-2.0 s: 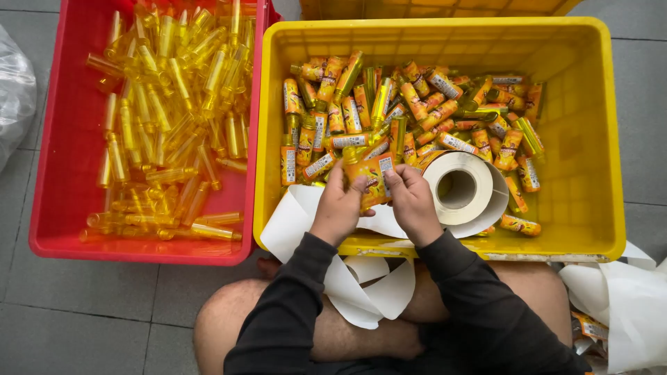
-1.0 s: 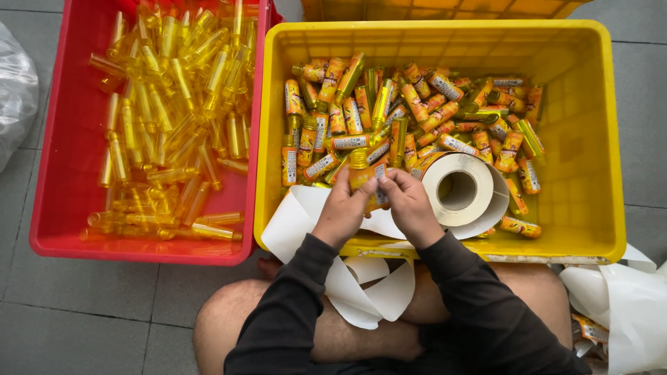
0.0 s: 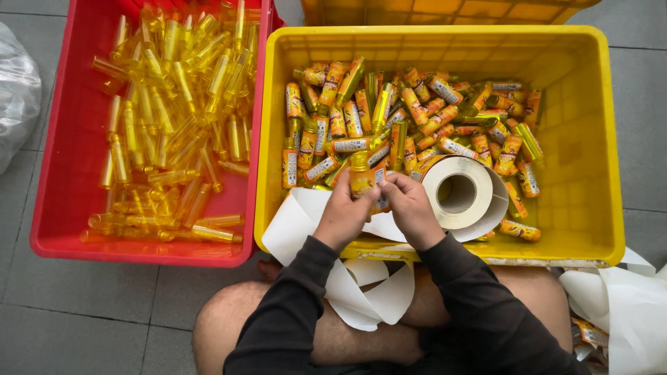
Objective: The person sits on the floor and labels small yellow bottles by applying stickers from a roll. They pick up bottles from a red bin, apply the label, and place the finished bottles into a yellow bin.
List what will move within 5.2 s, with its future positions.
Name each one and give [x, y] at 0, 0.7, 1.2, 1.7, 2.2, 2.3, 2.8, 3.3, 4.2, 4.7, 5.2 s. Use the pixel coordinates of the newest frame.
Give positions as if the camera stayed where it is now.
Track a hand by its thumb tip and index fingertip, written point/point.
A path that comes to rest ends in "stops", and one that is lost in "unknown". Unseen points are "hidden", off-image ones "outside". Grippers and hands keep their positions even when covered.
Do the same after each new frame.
small yellow bottle: [362, 179] [355, 179] [353, 179] [354, 179] [351, 180] [350, 179] [344, 178] [328, 174] [331, 170] [334, 166] [338, 168]
orange sticker label: [368, 185] [363, 185] [361, 184] [361, 183] [355, 184] [354, 183] [346, 182] [330, 178] [335, 176] [337, 173] [341, 176]
left hand: [376, 193]/[368, 175] [364, 184]/[353, 170] [364, 201]/[352, 166] [366, 203]/[354, 168] [363, 202]/[357, 174] [360, 200]/[358, 174] [355, 197]/[352, 172] [341, 187]/[331, 166] [358, 194]/[323, 155] [361, 179]/[334, 159] [377, 183]/[327, 151]
right hand: [382, 179]/[376, 192] [377, 182]/[370, 193] [372, 187]/[366, 194] [372, 188]/[366, 190] [368, 192]/[363, 191] [367, 194]/[364, 192] [361, 199]/[359, 192] [364, 197]/[362, 190] [367, 191]/[364, 185] [363, 195]/[360, 182] [357, 200]/[356, 173]

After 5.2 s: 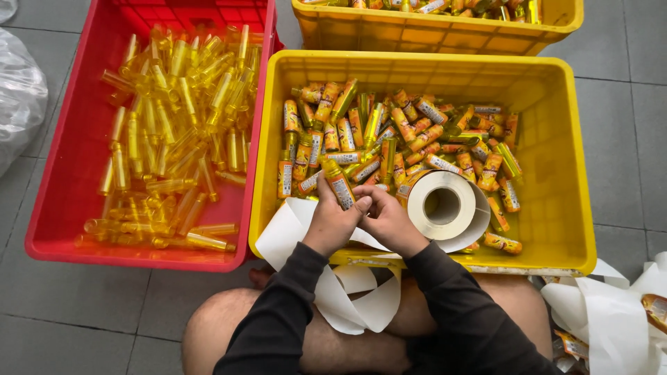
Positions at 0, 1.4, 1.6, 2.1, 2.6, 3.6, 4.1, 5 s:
small yellow bottle: [338, 183] [409, 122] stops
left hand: [375, 196]/[327, 167] [288, 213]/[289, 209] [322, 211]/[324, 207] [357, 216]/[343, 203] [349, 216]/[337, 190] [344, 202]/[341, 204] [348, 206]/[347, 200] [346, 215]/[353, 201]
right hand: [355, 214]/[354, 189] [373, 194]/[377, 184] [355, 212]/[368, 171] [368, 197]/[370, 193] [376, 190]/[378, 184] [376, 193]/[373, 182] [349, 206]/[352, 186] [356, 203]/[348, 184]

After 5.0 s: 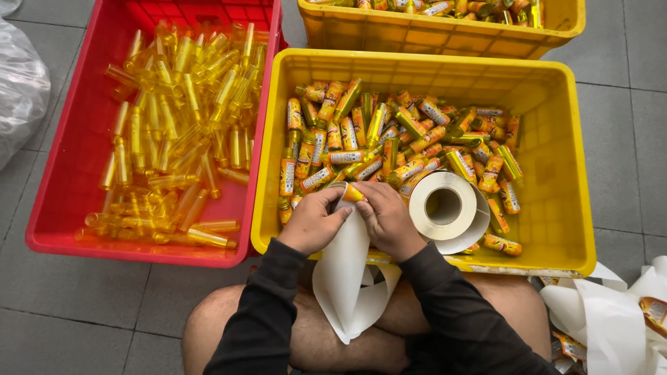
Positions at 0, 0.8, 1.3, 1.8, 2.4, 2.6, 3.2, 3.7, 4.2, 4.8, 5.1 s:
small yellow bottle: [212, 239] [212, 239] [212, 239] [212, 239] [212, 239] [211, 225] [210, 191] [209, 170] [332, 165] [322, 172] [326, 174]
orange sticker label: [353, 193] [380, 182] [395, 176] [359, 184] [357, 192] [381, 179] [370, 180] [376, 178] [386, 178] [393, 196] [393, 190]
left hand: [349, 212]/[355, 199] [343, 214]/[352, 196] [329, 223]/[339, 187] [371, 222]/[355, 170] [331, 210]/[330, 166] [231, 172]/[218, 150] [245, 199]/[235, 198] [233, 198]/[227, 196] [335, 178]/[331, 169] [327, 184]/[332, 172] [342, 189]/[327, 172]
right hand: [358, 201]/[351, 182] [361, 202]/[350, 194] [416, 173]/[410, 182] [357, 211]/[359, 192] [371, 193]/[368, 202] [393, 184]/[388, 186] [383, 187]/[377, 190] [387, 182]/[383, 191] [386, 186]/[388, 183] [383, 199]/[386, 196] [384, 194]/[385, 190]

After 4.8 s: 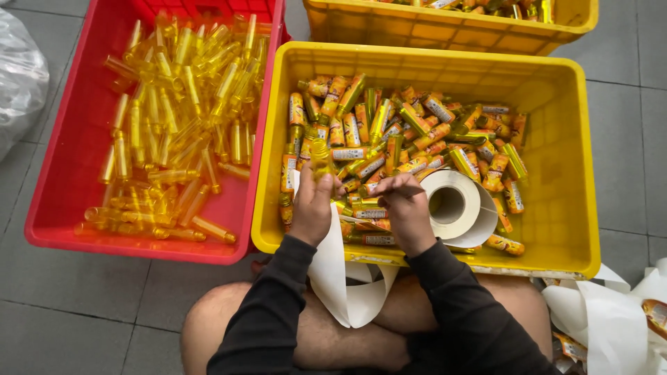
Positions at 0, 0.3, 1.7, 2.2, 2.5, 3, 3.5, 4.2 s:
small yellow bottle: [321, 165] [326, 166] [338, 172] [345, 180] [343, 178] [350, 181] stops
orange sticker label: [394, 190] [394, 183] [389, 183] [385, 191] [383, 192] stops
left hand: [327, 176]/[332, 164] [342, 181]/[327, 163] [343, 187]/[333, 158] [344, 185]/[354, 168] [344, 183]/[355, 169] [359, 198]/[354, 166] [362, 200]/[356, 165] [366, 201]/[362, 168]
right hand: [384, 192]/[387, 189] [385, 187]/[386, 183] [385, 187]/[381, 176] [383, 188]/[377, 183] [380, 189]/[378, 187] [374, 190]/[372, 190] stops

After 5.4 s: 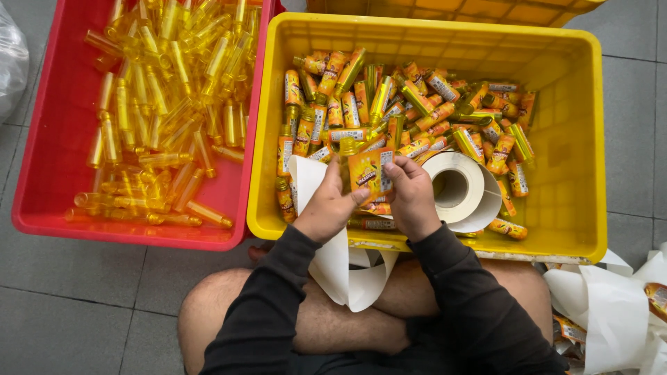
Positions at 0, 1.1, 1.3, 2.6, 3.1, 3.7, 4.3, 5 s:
small yellow bottle: [350, 167] [352, 169] [351, 170] [345, 172] [345, 170] [339, 169] [333, 167] [328, 165]
orange sticker label: [371, 174] [369, 178] [364, 180] [358, 182] [353, 179] [340, 178] [335, 177] [331, 172]
left hand: [371, 190]/[349, 151] [357, 187]/[348, 153] [360, 184]/[356, 153] [349, 169]/[347, 153] [352, 178]/[348, 151] [330, 166]/[330, 146] [342, 162]/[337, 145] [342, 161]/[343, 161]
right hand: [387, 163]/[384, 164] [389, 164]/[384, 168] [382, 167]/[378, 171] [378, 175]/[370, 177] [372, 177]/[364, 171] [379, 171]/[374, 164] stops

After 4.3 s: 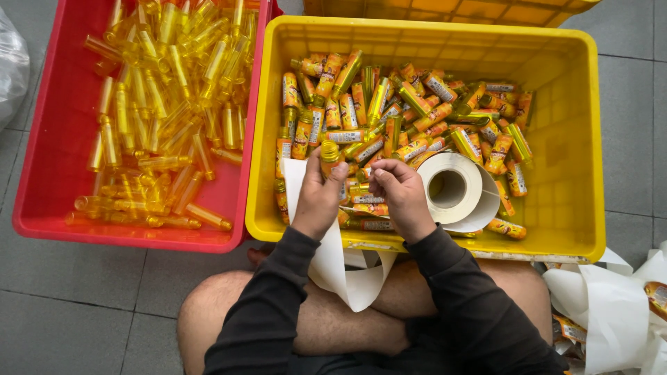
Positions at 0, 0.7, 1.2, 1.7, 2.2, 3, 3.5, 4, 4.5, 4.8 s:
small yellow bottle: [332, 169] [328, 166] [332, 169] [339, 166] [500, 86] stops
orange sticker label: hidden hidden hidden hidden hidden [394, 172] [354, 177] [368, 175] [381, 173] [403, 152]
sticker roll with white backing strip: [447, 187] [447, 187] [447, 187] [447, 187] [449, 187] [447, 185] [443, 183] [442, 185] [439, 189] [432, 193]
left hand: [341, 163]/[336, 147] [341, 163]/[342, 163] [355, 162]/[349, 165] [371, 173]/[331, 147] [313, 179]/[287, 147] [313, 190]/[330, 172] [343, 196]/[343, 183] [347, 205]/[360, 187] [317, 210]/[327, 183] [336, 211]/[327, 151]
right hand: [378, 171]/[372, 165] [378, 171]/[372, 165] [376, 172]/[370, 165] [346, 208]/[347, 202] [374, 165]/[375, 152] [395, 160]/[428, 170] [403, 165]/[386, 159] [364, 200]/[353, 196] [391, 162]/[392, 177] [418, 155]/[411, 161]

